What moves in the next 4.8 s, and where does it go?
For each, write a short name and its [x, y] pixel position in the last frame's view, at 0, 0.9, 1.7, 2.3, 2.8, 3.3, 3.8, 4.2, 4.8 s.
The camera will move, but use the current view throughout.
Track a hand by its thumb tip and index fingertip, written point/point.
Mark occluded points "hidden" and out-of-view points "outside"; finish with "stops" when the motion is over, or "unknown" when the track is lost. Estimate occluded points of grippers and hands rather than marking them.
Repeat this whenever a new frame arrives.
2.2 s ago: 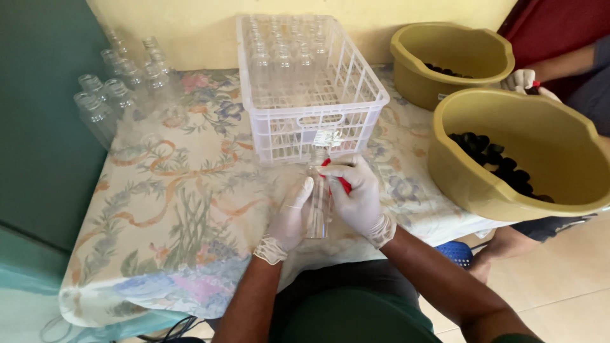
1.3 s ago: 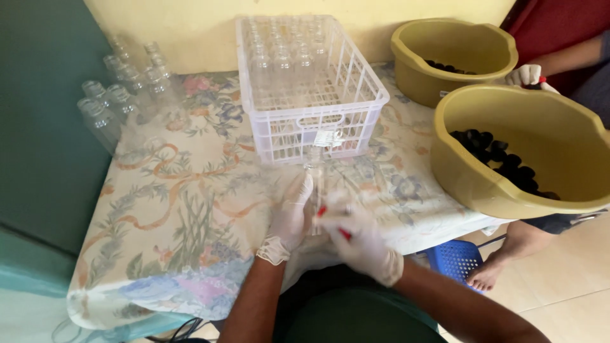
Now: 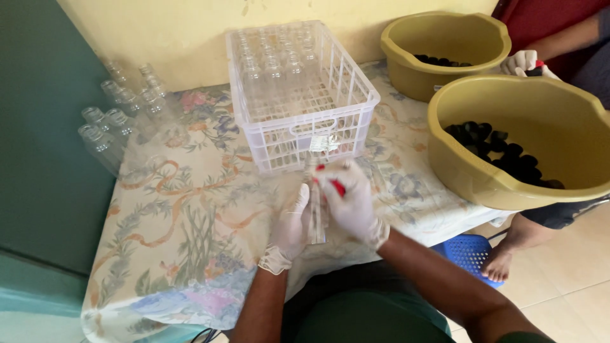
red cloth: [335, 185] [338, 198] [338, 229] [339, 231] [340, 230] [341, 233] [332, 234] [334, 234] [342, 215]
left hand: [314, 188]/[319, 186] [312, 184]/[316, 181] [311, 177]/[317, 175] [316, 182]/[320, 170] [322, 178]/[325, 177] [318, 183]/[323, 174] [311, 184]/[322, 177] [308, 184]/[318, 182] [324, 178]/[328, 174]
right hand: [320, 180]/[315, 179] [321, 196]/[319, 196] [318, 226]/[317, 228] [319, 227]/[316, 230] [322, 225]/[317, 223] [322, 228]/[315, 227] [320, 232]/[311, 233] [318, 231]/[311, 229] [327, 214]/[326, 219]

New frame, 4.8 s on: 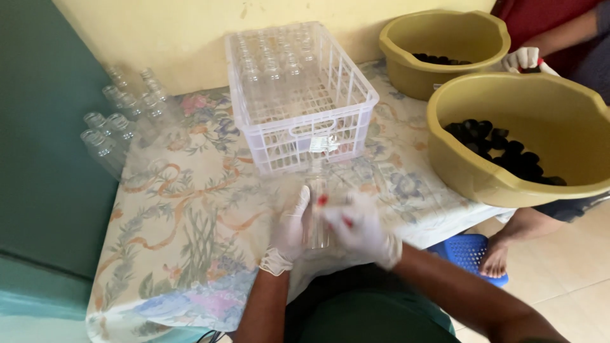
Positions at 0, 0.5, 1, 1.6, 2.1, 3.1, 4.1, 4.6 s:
red cloth: [341, 216] [342, 220] [340, 210] [338, 188] [337, 190] [342, 185] [338, 195] [336, 201]
left hand: [323, 180]/[326, 176] [318, 189]/[321, 182] [307, 190]/[315, 202] [312, 188]/[323, 187] [307, 185]/[312, 182] [321, 187]/[330, 181] [301, 178]/[311, 185] [318, 178]/[327, 176]
right hand: [327, 216]/[326, 221] [322, 218]/[322, 223] [318, 207]/[313, 205] [325, 184]/[317, 183] [320, 188]/[313, 188] [325, 180]/[316, 177] [321, 192]/[318, 195] [321, 202]/[319, 202]

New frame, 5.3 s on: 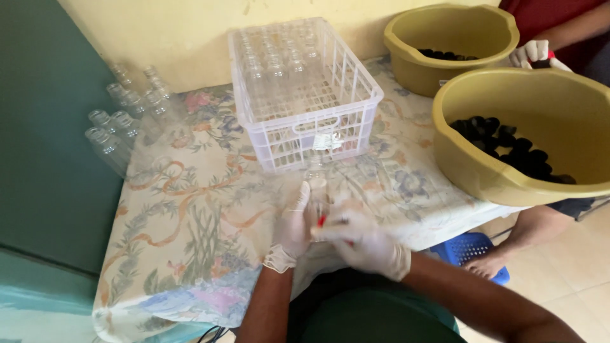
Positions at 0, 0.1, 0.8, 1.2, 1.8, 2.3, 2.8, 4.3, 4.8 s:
red cloth: [335, 232] [344, 190] [341, 210] [343, 189] [338, 223] [341, 234] [336, 236] [345, 191] [345, 191]
left hand: [311, 183]/[319, 179] [323, 190]/[325, 183] [303, 178]/[314, 180] [309, 187]/[320, 182] [305, 180]/[322, 177] [311, 182]/[322, 173] [312, 177]/[323, 172] [311, 187]/[325, 189] [312, 191]/[325, 189]
right hand: [321, 228]/[321, 236] [327, 188]/[324, 192] [322, 208]/[320, 209] [327, 187]/[323, 189] [321, 223]/[316, 225] [327, 234]/[320, 234] [322, 240]/[316, 241] [330, 191]/[325, 194] [329, 189]/[322, 188]

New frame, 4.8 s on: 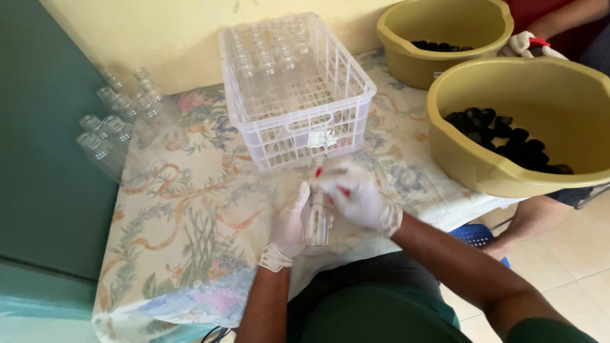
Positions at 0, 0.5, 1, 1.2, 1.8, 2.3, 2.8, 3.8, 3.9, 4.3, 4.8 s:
clear glass bottle: [316, 206] [318, 206] [316, 203] [317, 200] [319, 207] [320, 207] [321, 208] [302, 195] [299, 196] [291, 199] [279, 193]
red cloth: [340, 189] [341, 187] [341, 195] [332, 235] [341, 198] [344, 192] [344, 186] [355, 171] [353, 178] [355, 181] [338, 206]
left hand: [308, 190]/[322, 187] [307, 188]/[321, 185] [306, 183]/[324, 179] [311, 188]/[325, 189] [311, 185]/[327, 182] [311, 190]/[324, 193] [314, 187]/[327, 191] [284, 178]/[310, 176] [281, 181]/[305, 177] [263, 190]/[302, 190] [270, 186]/[285, 175]
right hand: [325, 186]/[318, 186] [327, 185]/[321, 186] [319, 194]/[316, 200] [325, 238]/[310, 241] [321, 198]/[315, 202] [330, 190]/[322, 190] [328, 182]/[322, 185] [348, 158]/[352, 131] [349, 165]/[345, 157] [352, 161]/[346, 161] [323, 205]/[324, 195]

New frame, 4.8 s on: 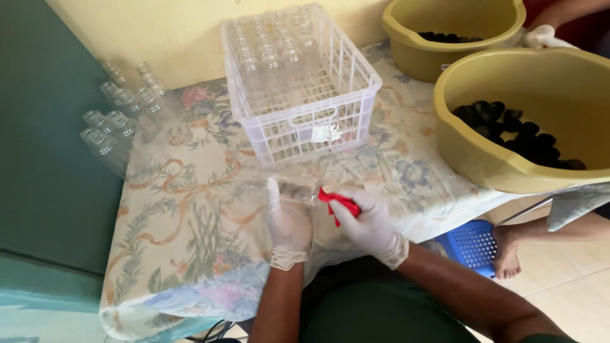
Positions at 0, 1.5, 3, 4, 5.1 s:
left hand: [272, 183]/[287, 172] [286, 174]/[294, 174] [287, 175]/[294, 176] [291, 176]/[298, 176] [287, 175]/[291, 174]

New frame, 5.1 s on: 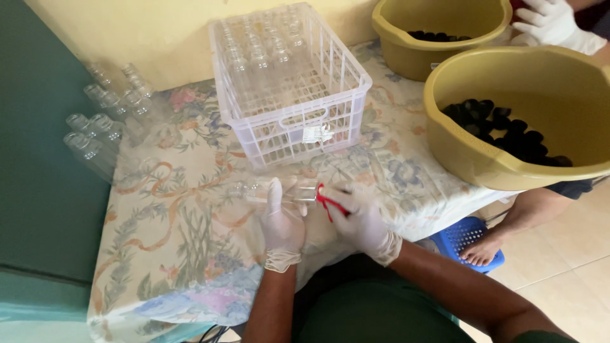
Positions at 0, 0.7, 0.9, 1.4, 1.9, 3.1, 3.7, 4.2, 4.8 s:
red cloth: [331, 203] [329, 201] [327, 208] [328, 189] [329, 197] [330, 211] [331, 209] [337, 199] [333, 196]
left hand: [278, 178]/[282, 177] [284, 183]/[287, 181] [279, 183]/[280, 179] [280, 181]/[282, 177] [276, 181]/[276, 176] [284, 188]/[271, 189] [283, 189]/[267, 189] [289, 190]/[272, 183] [290, 191]/[275, 188]
right hand: [319, 201]/[318, 195] [321, 199]/[319, 193] [320, 206]/[317, 199] [319, 185]/[314, 175] [322, 191]/[312, 184] [322, 203]/[316, 203] [322, 201]/[315, 201] [327, 189]/[319, 196] [323, 184]/[316, 191]

